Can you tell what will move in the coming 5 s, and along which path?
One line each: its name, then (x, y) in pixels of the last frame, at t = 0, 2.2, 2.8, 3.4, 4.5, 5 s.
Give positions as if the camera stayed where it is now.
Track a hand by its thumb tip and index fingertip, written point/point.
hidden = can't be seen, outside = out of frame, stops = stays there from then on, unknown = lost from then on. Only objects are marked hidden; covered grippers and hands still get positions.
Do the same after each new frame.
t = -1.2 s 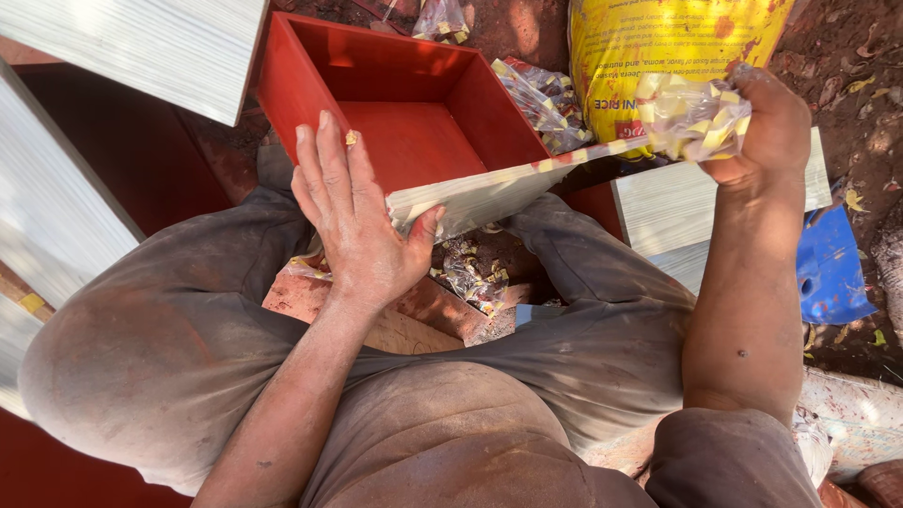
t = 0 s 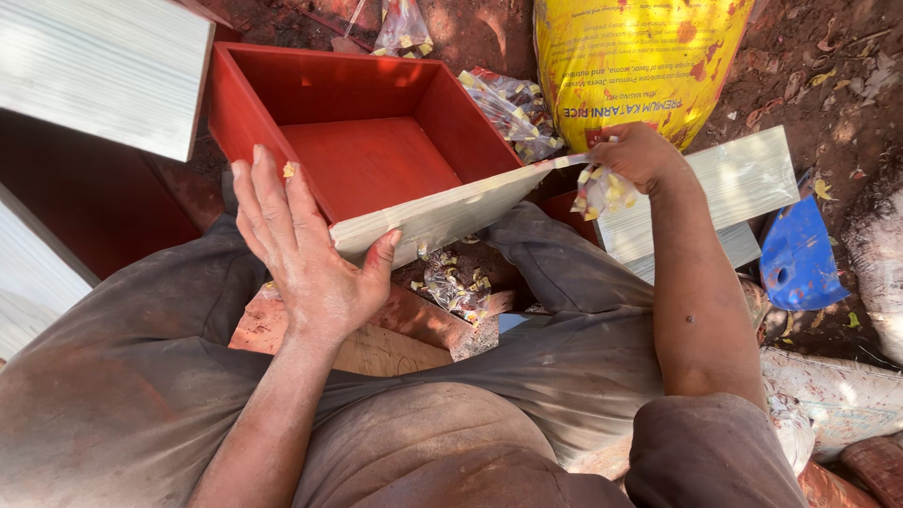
red drawer with grey wood-grain front: (378, 152) (436, 192) (338, 241) (367, 246) (356, 254) (351, 254)
crumpled wad of clear film and yellow tape: (604, 186) hidden (474, 237) (574, 332) (495, 290) (504, 308)
left hand: (392, 231)/(290, 165) (313, 186)/(238, 200) (412, 233)/(352, 177) (405, 225)/(358, 205) (413, 235)/(364, 214) (417, 240)/(372, 214)
right hand: (591, 157)/(594, 156) (489, 183)/(495, 180) (512, 183)/(512, 188) (623, 272)/(622, 265) (473, 232)/(469, 221) (467, 251)/(469, 234)

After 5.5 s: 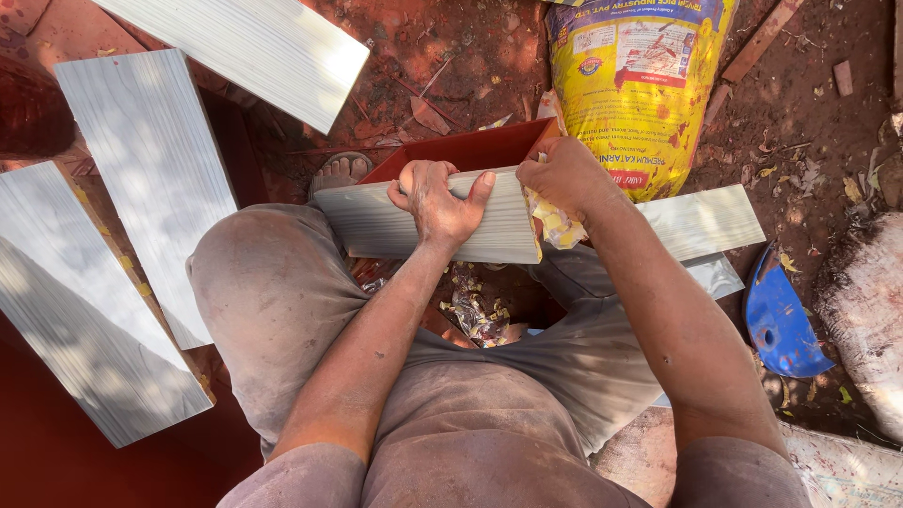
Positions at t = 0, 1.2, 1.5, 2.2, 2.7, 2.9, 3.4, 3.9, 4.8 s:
red drawer with grey wood-grain front: (435, 200) (429, 202) (429, 200) (430, 205) (429, 204) (428, 200) (434, 199) (449, 200) (469, 191)
crumpled wad of clear film and yellow tape: (556, 222) (571, 220) (566, 219) (562, 219) (569, 232) (553, 231) (628, 270) (730, 310) (506, 305)
left hand: (491, 179)/(455, 179) (493, 176)/(459, 178) (493, 175)/(457, 176) (498, 180)/(463, 182) (496, 179)/(460, 180) (495, 177)/(458, 178) (493, 175)/(456, 178) (489, 175)/(453, 176) (481, 154)/(451, 162)
right hand: (526, 174)/(529, 173) (542, 179)/(542, 178) (538, 169)/(535, 172) (533, 176)/(536, 179) (546, 163)/(535, 178) (529, 175)/(522, 181) (620, 218)/(617, 219) (760, 267)/(755, 260) (505, 260)/(507, 249)

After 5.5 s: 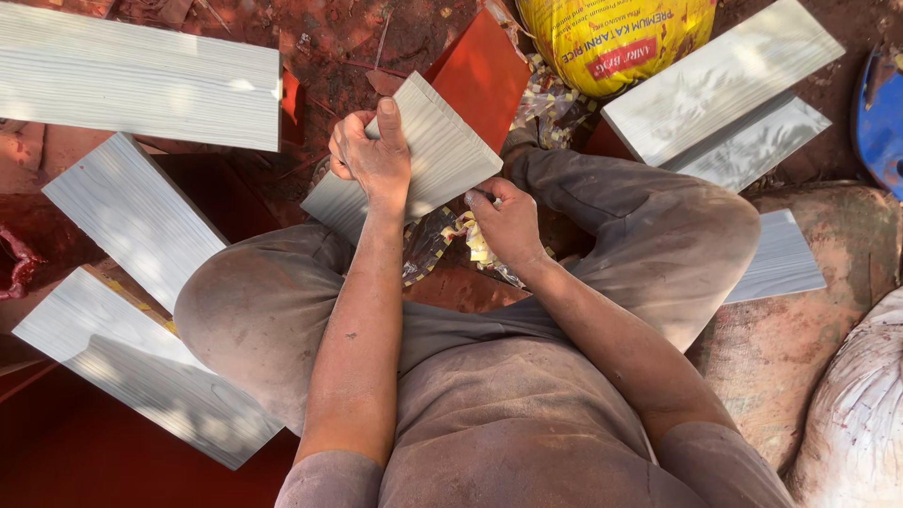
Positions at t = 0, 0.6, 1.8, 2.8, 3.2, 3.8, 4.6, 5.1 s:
red drawer with grey wood-grain front: (420, 138) (442, 137) (449, 135) (413, 145) (404, 146) (409, 112) (420, 111) (422, 124)
crumpled wad of clear film and yellow tape: (481, 243) (461, 242) (474, 254) (454, 236) stops
right hand: (470, 195)/(469, 187) (473, 195)/(468, 191) (488, 204)/(484, 206) (482, 212)/(481, 213) (516, 168)/(519, 163) (527, 38)/(530, 42) (553, 72)/(554, 72) (554, 81)/(565, 77)

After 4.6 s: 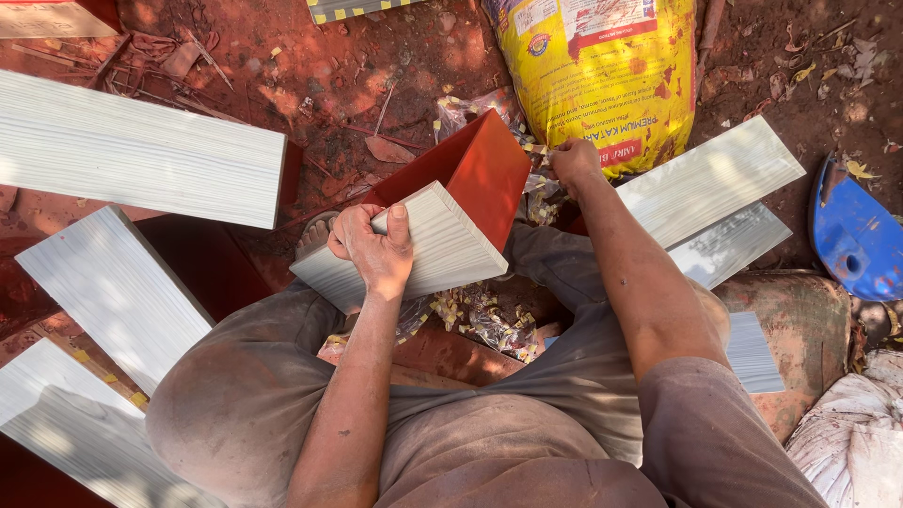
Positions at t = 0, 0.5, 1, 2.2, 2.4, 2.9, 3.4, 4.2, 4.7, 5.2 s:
red drawer with grey wood-grain front: (423, 219) (423, 226) (428, 229) outside (676, 10) (640, 23) stops
left hand: (404, 208)/(382, 216) (401, 206)/(381, 215) (403, 205)/(390, 216) (701, 93)/(679, 49) (654, 106)/(684, 70) (496, 95)/(488, 36) (362, 10)/outside outside unknown
right hand: (549, 158)/(551, 156) (551, 168)/(560, 164) (568, 185)/(567, 177) (508, 343)/(504, 324) (509, 333)/(510, 315) (497, 342)/(494, 310) (473, 321)/(468, 288) (448, 275)/(444, 249) (451, 260)/(449, 237) (469, 261)/(465, 237)

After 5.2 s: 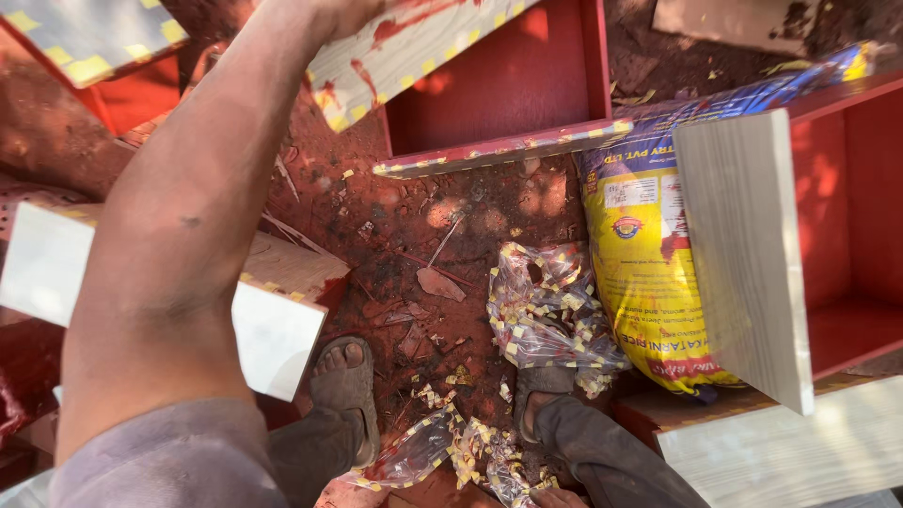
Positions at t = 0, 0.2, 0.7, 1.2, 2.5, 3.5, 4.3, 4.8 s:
red drawer with paint-smeared taped front: (412, 45) (407, 168) outside outside outside outside outside outside
left hand: (388, 16)/(361, 10) (364, 124)/(326, 109) outside (437, 474)/(433, 480) outside/(462, 495) outside/(463, 503) outside/(465, 494) (466, 507)/(464, 486)
right hand: (499, 468)/(502, 425) outside/(514, 467) outside/(534, 464) (487, 450)/(482, 427) outside outside outside outside

